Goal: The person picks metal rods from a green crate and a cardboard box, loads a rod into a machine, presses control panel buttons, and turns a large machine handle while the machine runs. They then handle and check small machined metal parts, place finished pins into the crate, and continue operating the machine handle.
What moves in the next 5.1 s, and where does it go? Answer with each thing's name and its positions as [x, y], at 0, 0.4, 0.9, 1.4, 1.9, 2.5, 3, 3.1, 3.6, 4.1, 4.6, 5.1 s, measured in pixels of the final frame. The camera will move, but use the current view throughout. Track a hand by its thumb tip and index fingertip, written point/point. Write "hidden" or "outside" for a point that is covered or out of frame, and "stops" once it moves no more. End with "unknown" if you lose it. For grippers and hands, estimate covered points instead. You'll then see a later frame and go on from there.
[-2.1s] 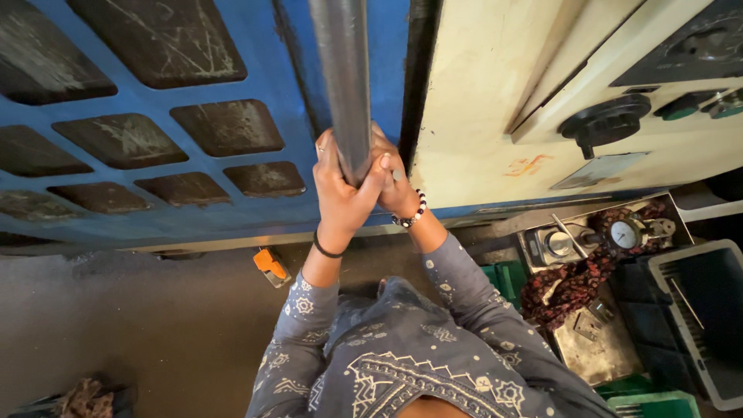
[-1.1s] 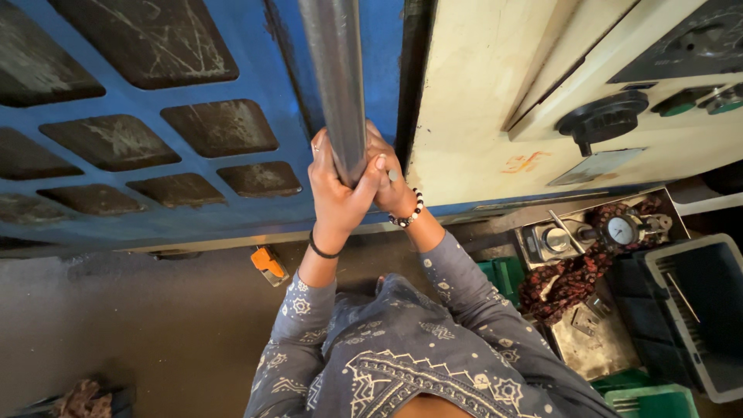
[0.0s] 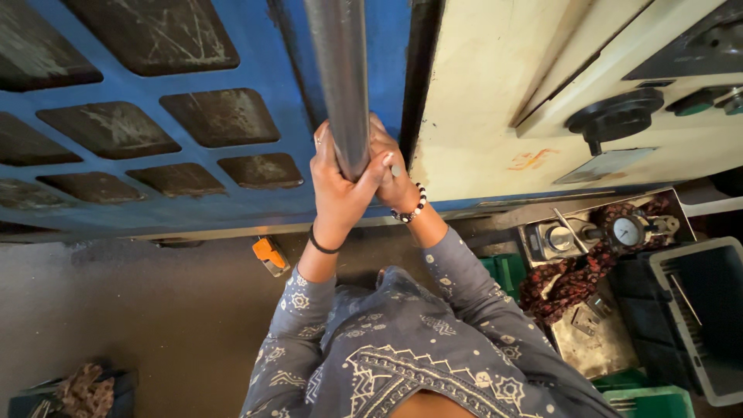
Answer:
blue sliding machine door with steel handle: [215, 118] [216, 118] [217, 115] [226, 109] [231, 113] [234, 115] [240, 114] [240, 113] [213, 118] [205, 126] [247, 118] [264, 54]
left hand: [387, 155]/[356, 122] [384, 156]/[356, 121] [385, 153]/[359, 119] [392, 147]/[363, 113] [396, 151]/[376, 122] [401, 157]/[383, 126] [408, 155]/[384, 122] [407, 153]/[384, 121] [360, 156]/[330, 127] [353, 162]/[331, 138] [408, 159]/[382, 130] [406, 102]/[396, 89]
right hand: [388, 161]/[338, 130] [385, 158]/[337, 132] [387, 154]/[339, 127] [388, 150]/[350, 121] [394, 158]/[357, 128] [388, 158]/[359, 143] [375, 151]/[353, 139] [375, 148]/[346, 132] [342, 159]/[324, 142] [345, 164]/[320, 148] [411, 156]/[388, 142] [490, 81]/[458, 106]

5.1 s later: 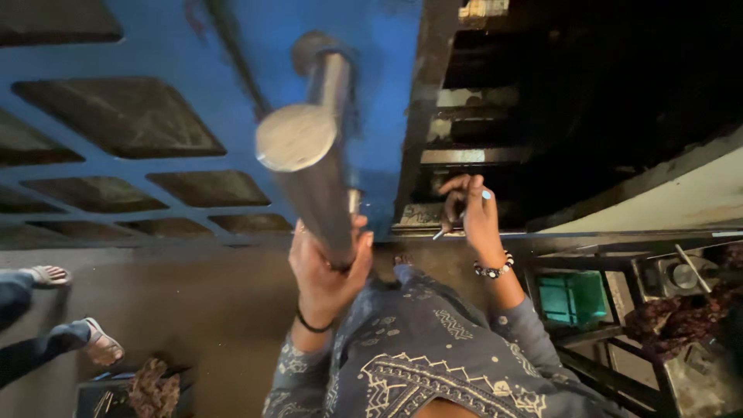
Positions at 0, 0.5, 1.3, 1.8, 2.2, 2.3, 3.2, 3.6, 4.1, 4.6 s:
blue sliding machine door with steel handle: [209, 168] [206, 168] [215, 185] [200, 188] [202, 183] [203, 180] [216, 201] stops
shiny machined metal pin: hidden hidden hidden hidden hidden hidden [563, 192] [556, 240] [503, 286] [485, 295]
unmachined metal rod: [445, 230] [499, 228] hidden hidden hidden hidden hidden [540, 263] [493, 313] hidden
left hand: [366, 234]/[353, 225] [389, 216]/[374, 210] [378, 225]/[365, 227] [375, 220]/[356, 228] [368, 213]/[352, 221] [368, 213]/[352, 222] [539, 213]/[537, 192] [514, 255]/[525, 240] [471, 296]/[471, 287] [467, 311]/[470, 299]
right hand: [476, 178]/[441, 194] [474, 184]/[472, 196] [469, 191]/[473, 197] [398, 43]/[383, 54] [394, 12]/[378, 28] [410, 14]/[391, 26] [600, 184]/[564, 174] [588, 245]/[559, 229] [538, 287]/[517, 270] [498, 304]/[481, 289]

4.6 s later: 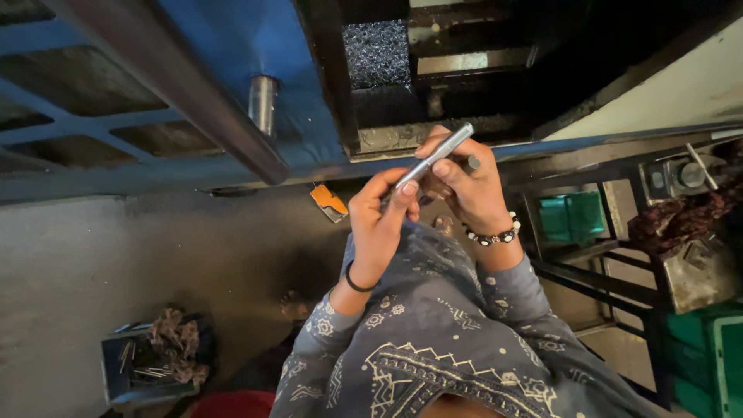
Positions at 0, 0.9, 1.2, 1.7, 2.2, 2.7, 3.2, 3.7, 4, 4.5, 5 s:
shiny machined metal pin: [430, 161] [637, 223] [667, 234] [617, 251] [605, 259] [599, 257] [609, 253] [604, 253] [602, 256] [615, 259] [604, 271]
left hand: [411, 182]/[416, 173] [616, 231]/[635, 253] [662, 266]/[646, 231] [619, 273]/[620, 253] [598, 285]/[595, 268] [593, 289]/[605, 276] [596, 285]/[597, 275] [589, 285]/[596, 280] [592, 287]/[601, 283] [604, 291]/[609, 284] [608, 290]/[609, 281]
right hand: [441, 164]/[425, 155] [653, 217]/[623, 212] [668, 234]/[643, 231] [615, 250]/[605, 230] [620, 242]/[637, 227] [592, 255]/[591, 232] [609, 233]/[625, 222] [593, 250]/[600, 224] [594, 245]/[601, 224] [607, 236]/[629, 224] [594, 262]/[604, 246]

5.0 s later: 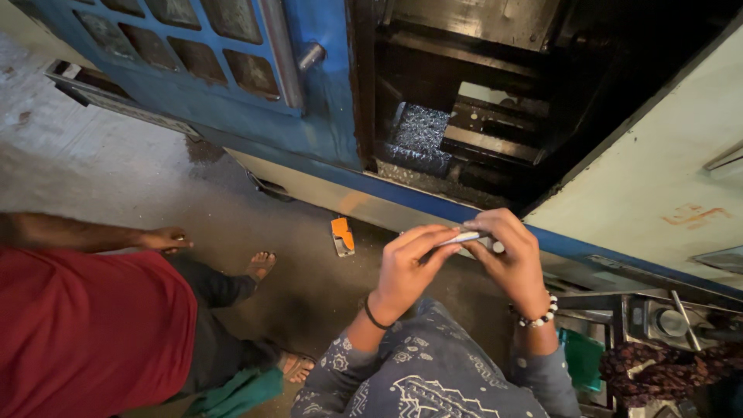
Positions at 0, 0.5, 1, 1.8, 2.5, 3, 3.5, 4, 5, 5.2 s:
shiny machined metal pin: [462, 238] [469, 223] [473, 211] [465, 198] [471, 197] [466, 200] [472, 205] [468, 208] stops
left hand: [455, 245]/[454, 231] [448, 237]/[451, 224] [453, 221]/[451, 209] [446, 207]/[446, 198] [448, 208]/[448, 195] [443, 209]/[446, 197] [450, 212]/[449, 199] [453, 215]/[453, 198] [458, 220]/[457, 201] [458, 221]/[455, 201]
right hand: [466, 243]/[471, 224] [481, 229]/[484, 209] [494, 211]/[502, 199] [464, 208]/[473, 191] [473, 203]/[488, 189] [471, 207]/[478, 190] [479, 207]/[494, 199] [480, 208]/[496, 203] [476, 212]/[492, 203] [475, 213]/[490, 201]

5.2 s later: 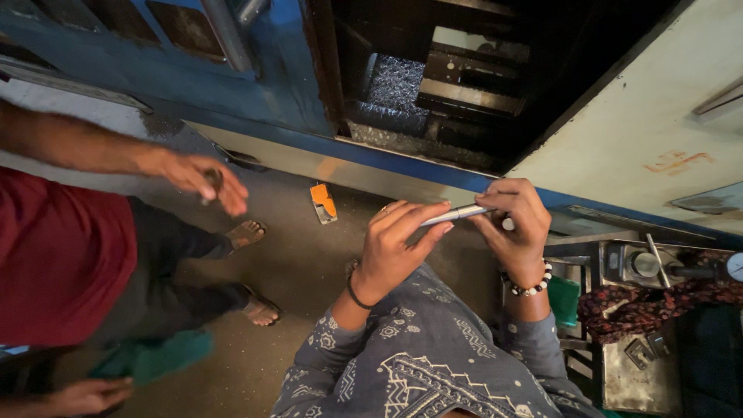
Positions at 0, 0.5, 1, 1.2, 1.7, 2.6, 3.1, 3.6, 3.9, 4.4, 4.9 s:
shiny machined metal pin: [457, 214] [455, 215] [459, 208] [460, 208] [463, 212] [459, 214] [465, 209] [452, 214] [447, 205] [470, 216] [471, 230]
left hand: [448, 226]/[445, 206] [447, 227]/[444, 209] [442, 223]/[443, 208] [444, 223]/[441, 207] [441, 228]/[436, 209] [444, 229]/[437, 212] [437, 224]/[431, 210] [442, 224]/[438, 206] [431, 217]/[424, 200] [432, 230]/[420, 211] [430, 248]/[423, 223]
right hand: [466, 210]/[484, 198] [460, 213]/[476, 197] [461, 214]/[467, 193] [472, 207]/[483, 190] [476, 207]/[490, 195] [457, 220]/[476, 197] [463, 213]/[486, 193] [457, 219]/[469, 196] [471, 208]/[477, 189] [498, 202]/[518, 206] [493, 208]/[522, 220]

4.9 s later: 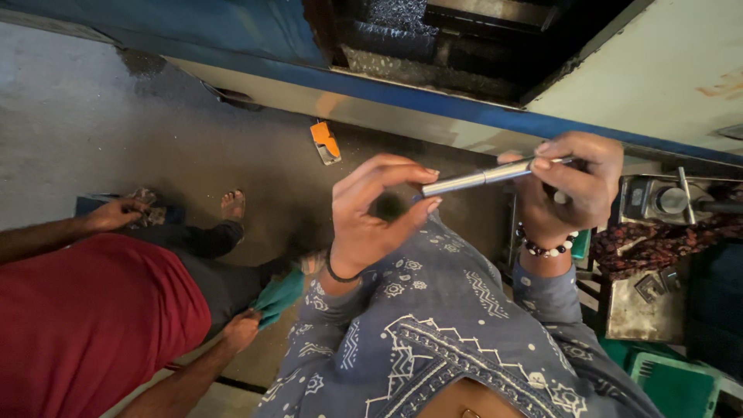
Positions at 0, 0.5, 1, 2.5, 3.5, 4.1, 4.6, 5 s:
blue sliding machine door with steel handle: [172, 21] [172, 21] [172, 21] [172, 21] [91, 16] [94, 70] [98, 39] [116, 47]
shiny machined metal pin: [483, 176] [473, 188] [441, 192] [199, 107] [202, 168] [169, 190] [175, 178] [176, 176]
unmachined metal rod: hidden hidden hidden [429, 69] hidden outside outside outside
left hand: [435, 199]/[426, 172] [448, 207]/[440, 180] [461, 200]/[453, 170] [261, 86]/[166, 81] [208, 123]/[160, 128] [193, 153]/[169, 162] [195, 140]/[150, 161] [192, 135]/[151, 156]
right hand: [510, 148]/[546, 162] [495, 158]/[526, 169] [469, 179]/[488, 160] [451, 64]/[446, 62] outside [381, 4]/outside [388, 5]/outside outside

